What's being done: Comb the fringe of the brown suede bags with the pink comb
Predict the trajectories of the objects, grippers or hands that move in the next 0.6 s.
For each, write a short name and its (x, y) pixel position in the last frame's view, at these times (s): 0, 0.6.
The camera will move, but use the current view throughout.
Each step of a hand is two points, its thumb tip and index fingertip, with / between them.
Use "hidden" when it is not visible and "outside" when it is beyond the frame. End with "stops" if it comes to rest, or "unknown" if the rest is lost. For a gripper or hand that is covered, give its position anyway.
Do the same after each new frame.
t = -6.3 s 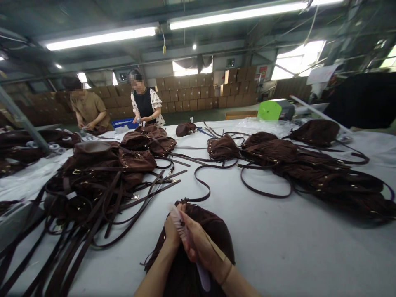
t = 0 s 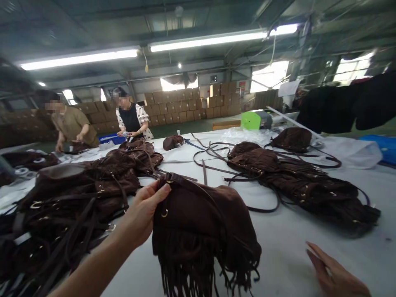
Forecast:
brown suede fringed bag: (203, 229) (195, 295)
left hand: (174, 185)/(175, 180) (157, 278)/(167, 260)

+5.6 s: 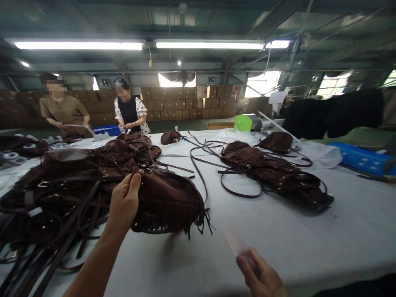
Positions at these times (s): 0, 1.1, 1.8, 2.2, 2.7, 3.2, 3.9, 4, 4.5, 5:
pink comb: (238, 250) (234, 216) (192, 248) (203, 214) (207, 279) (210, 270) (214, 258) outside (212, 233) (182, 226)
brown suede fringed bag: (168, 202) (174, 240) (183, 226) (182, 226) (177, 223) (170, 211) (187, 225) (183, 223) (177, 222) (171, 229)
left hand: (143, 175)/(147, 178) (155, 202)/(154, 201) (172, 188)/(169, 186) (172, 187)/(170, 185) (165, 188)/(162, 187) (153, 188)/(151, 190) (164, 194)/(165, 193) (157, 191)/(157, 191) (160, 229)/(165, 226) (151, 214)/(164, 221)
right hand: (237, 253)/(237, 256) (236, 216)/(235, 220) (208, 246)/(205, 250) (212, 217)/(213, 222) (213, 272)/(216, 285) unknown

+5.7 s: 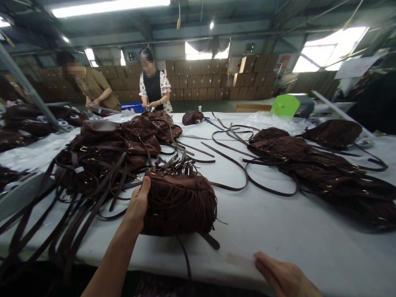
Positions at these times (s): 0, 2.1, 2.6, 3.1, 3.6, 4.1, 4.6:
pink comb: (247, 262) (217, 290) (243, 240) (218, 213) (229, 227) (229, 222) hidden
brown suede fringed bag: (179, 202) (195, 209) (193, 208) (194, 213) (201, 214) (198, 219) (187, 223)
left hand: (151, 175)/(160, 180) (201, 191)/(203, 200) (224, 211)/(215, 202) (212, 233)/(213, 225) (216, 234)/(217, 225) (209, 236)/(217, 230) (215, 218)/(224, 219)
right hand: (256, 258)/(255, 265) (235, 267)/(241, 291) (246, 248)/(246, 256) (222, 217)/(222, 224) (231, 228)/(231, 232) (232, 219)/(231, 209) unknown

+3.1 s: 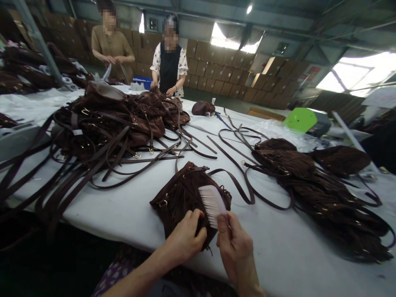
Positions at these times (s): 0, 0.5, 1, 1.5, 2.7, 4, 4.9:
pink comb: (216, 211) (220, 225) (222, 221) hidden hidden (224, 228) (215, 225)
brown suede fringed bag: (189, 205) (194, 206) (191, 211) (181, 212) (193, 205) (195, 218) (180, 228)
left hand: (203, 228)/(205, 220) (205, 229)/(207, 220) (200, 229)/(208, 226) (211, 215)/(220, 218) (225, 203)/(221, 208) (198, 215)/(206, 210) (220, 221)/(236, 220)
right hand: (220, 217)/(217, 222) (223, 228)/(220, 231) (227, 219)/(226, 209) unknown

